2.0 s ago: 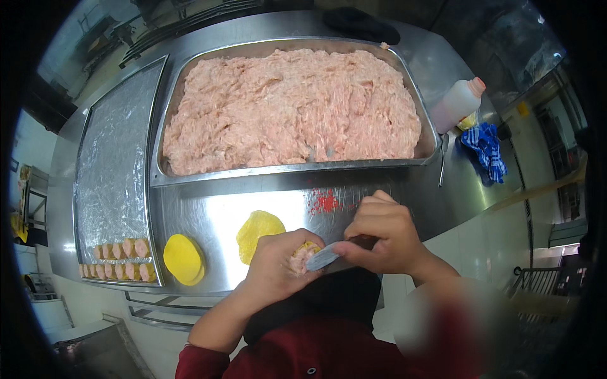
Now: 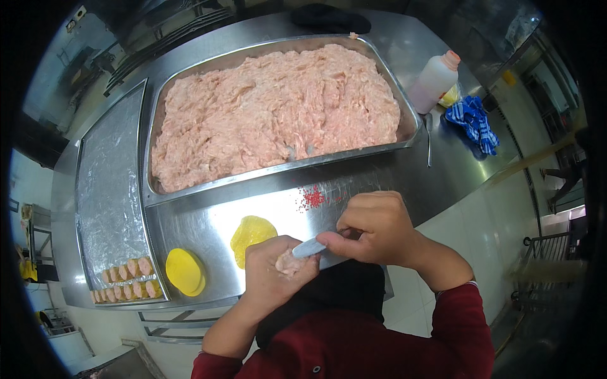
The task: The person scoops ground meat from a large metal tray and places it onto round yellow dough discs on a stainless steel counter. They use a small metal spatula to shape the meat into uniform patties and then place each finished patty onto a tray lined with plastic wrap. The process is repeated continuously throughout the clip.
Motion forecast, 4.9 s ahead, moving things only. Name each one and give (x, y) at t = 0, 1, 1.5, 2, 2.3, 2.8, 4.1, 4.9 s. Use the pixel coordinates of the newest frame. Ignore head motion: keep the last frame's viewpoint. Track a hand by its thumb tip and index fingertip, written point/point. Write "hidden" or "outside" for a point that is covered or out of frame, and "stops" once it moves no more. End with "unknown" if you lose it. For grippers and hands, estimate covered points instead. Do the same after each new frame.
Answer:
small metal spatula: (321, 243) (330, 245) (320, 249) (343, 245) (327, 258) (318, 252) (343, 246) (330, 245)
shaped meat dumpling in yellow wrapper: (289, 262) (294, 268) (299, 267) (304, 253) (295, 262) (296, 271) (304, 268) (297, 268)
left hand: (319, 259)/(307, 256) (320, 267)/(310, 260) (322, 264)/(311, 255) (313, 263)/(311, 226) (317, 266)/(306, 258) (319, 265)/(307, 259) (323, 269)/(314, 254) (322, 266)/(311, 258)
right hand: (321, 243)/(347, 238) (325, 247)/(345, 238) (321, 247)/(341, 238) (336, 243)/(357, 235) (323, 260)/(344, 246) (322, 245)/(340, 239) (337, 242)/(354, 238) (322, 245)/(339, 240)

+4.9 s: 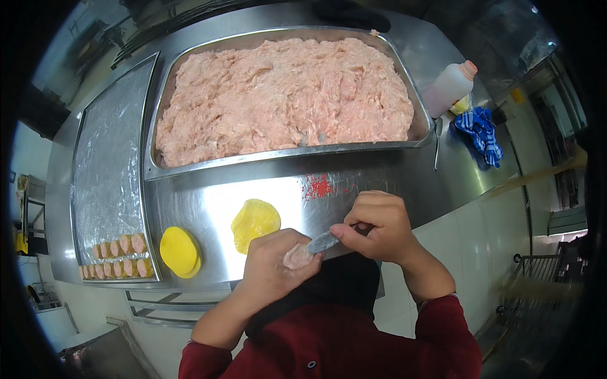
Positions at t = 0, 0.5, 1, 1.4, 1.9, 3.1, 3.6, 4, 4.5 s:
small metal spatula: (334, 236) (352, 179) (353, 179) (356, 175) (340, 204) (342, 238) (325, 241) (360, 208) (384, 201)
shaped meat dumpling in yellow wrapper: (298, 257) (283, 248) (280, 247) (285, 242) (287, 239) (302, 252) (290, 263) (225, 232) (202, 217)
left hand: (323, 257)/(313, 247) (307, 250)/(298, 229) (309, 247)/(296, 240) (312, 241)/(298, 240) (313, 242)/(301, 240) (319, 257)/(316, 220) (319, 259)/(309, 252) (248, 248)/(242, 206) (226, 229)/(216, 204)
right hand: (326, 235)/(344, 232) (358, 185)/(360, 177) (358, 187)/(358, 178) (363, 183)/(362, 173) (348, 207)/(342, 202) (343, 237)/(345, 224) (319, 239)/(335, 228) (361, 205)/(370, 205) (383, 195)/(388, 202)

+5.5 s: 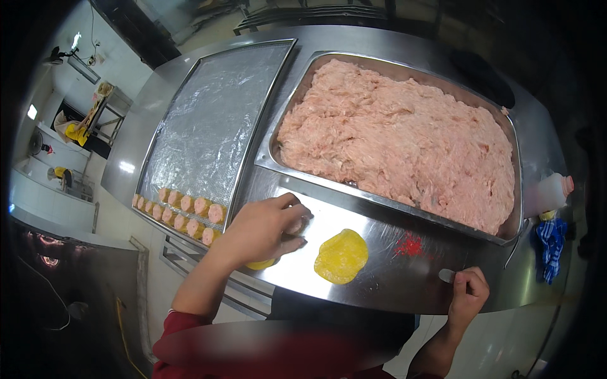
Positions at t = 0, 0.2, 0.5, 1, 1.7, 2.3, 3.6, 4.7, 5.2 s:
small metal spatula: (451, 278) (456, 274) (461, 266) (462, 257) (462, 261) (447, 267) (366, 279) (405, 260) (503, 208)
shaped meat dumpling in yellow wrapper: (296, 226) (296, 223) (181, 183) (159, 189) (157, 190) stops
round yellow dough disc: (341, 256) (341, 256) (341, 256) (341, 256) (341, 256) (347, 252) (334, 243) (316, 297) (387, 272)
left hand: (298, 239)/(302, 219) (300, 236)/(304, 216) (192, 187)/(192, 171) (165, 194)/(162, 181) (156, 186)/(148, 165) (341, 278)/(345, 261) (323, 233)/(321, 232) (333, 277)/(384, 250) (389, 261)/(397, 259)
right hand: (454, 274)/(454, 279) (459, 271)/(460, 278) (467, 265)/(465, 269) (468, 258)/(468, 269) (468, 261)/(467, 269) (452, 269)/(454, 267) (382, 290)/(373, 278) (416, 268)/(417, 262) (505, 222)/(506, 208)

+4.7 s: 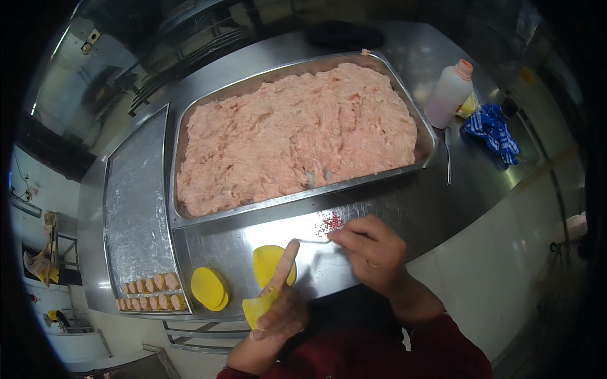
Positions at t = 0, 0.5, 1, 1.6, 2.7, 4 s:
small metal spatula: (324, 240) (400, 136) (363, 112) (384, 111) (377, 132) (373, 156)
round yellow dough disc: (260, 308) (326, 256) (327, 228) (327, 223) stops
left hand: (262, 286)/(299, 242) (318, 246)/(329, 241) (309, 199)/(331, 213) (309, 195)/(331, 216) (316, 194)/(333, 222) (314, 192)/(332, 222)
right hand: (342, 240)/(334, 235) (411, 147)/(404, 134) (379, 118)/(372, 112) (400, 121)/(399, 121) (388, 136)/(389, 136) (381, 156)/(379, 154)

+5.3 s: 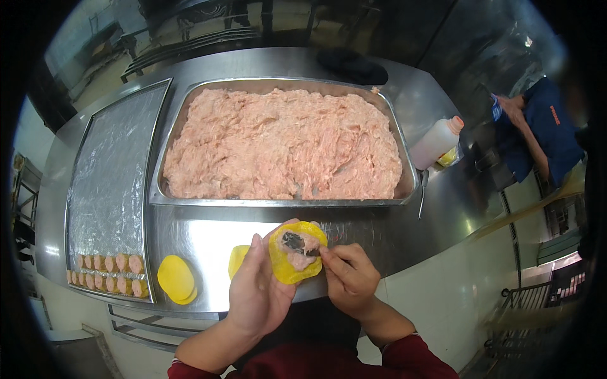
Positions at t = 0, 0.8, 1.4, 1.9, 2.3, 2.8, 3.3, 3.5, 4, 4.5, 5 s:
small metal spatula: (311, 251) (293, 286) (293, 278) (319, 271) (329, 267) stops
round yellow dough disc: (298, 252) (269, 291) (274, 287) (297, 275) (294, 270) stops
left hand: (253, 234)/(295, 221) (291, 294)/(282, 276) (286, 289)/(286, 268) (238, 308)/(228, 272) (232, 337)/(223, 323) (248, 327)/(218, 315) (226, 333)/(232, 341) (223, 334)/(232, 338) (237, 339)/(237, 339) (242, 347)/(237, 341) (222, 354)/(221, 345)
right hand: (324, 262)/(318, 246) (316, 284)/(297, 277) (320, 284)/(297, 276) (334, 274)/(323, 265) (336, 269)/(330, 259) (272, 341)/(258, 327) (219, 329)/(227, 316) (221, 330)/(230, 318) (222, 326)/(227, 319) (227, 323)/(229, 320) (224, 329)/(224, 324)

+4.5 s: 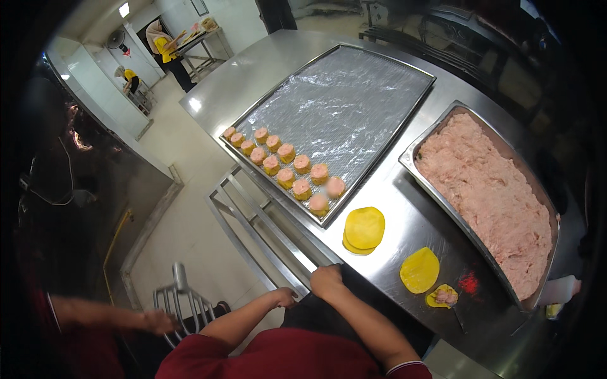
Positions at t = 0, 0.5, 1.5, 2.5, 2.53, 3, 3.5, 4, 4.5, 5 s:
left hand: (296, 306)/(296, 298) (280, 296)/(285, 289) (295, 308)/(306, 293) (295, 301)/(299, 280) (294, 301)/(298, 281) (281, 304)/(292, 291) (289, 288)/(296, 296) (283, 302)/(288, 293) (291, 317)/(295, 291) (303, 306)/(295, 283)
right hand: (317, 283)/(319, 282) (307, 284)/(311, 281) (317, 285)/(321, 281) (298, 282)/(305, 278) (298, 283)/(305, 278) (300, 293)/(300, 284) (303, 285)/(305, 284) (311, 287)/(315, 286) (312, 295)/(311, 291) (316, 292)/(309, 290)

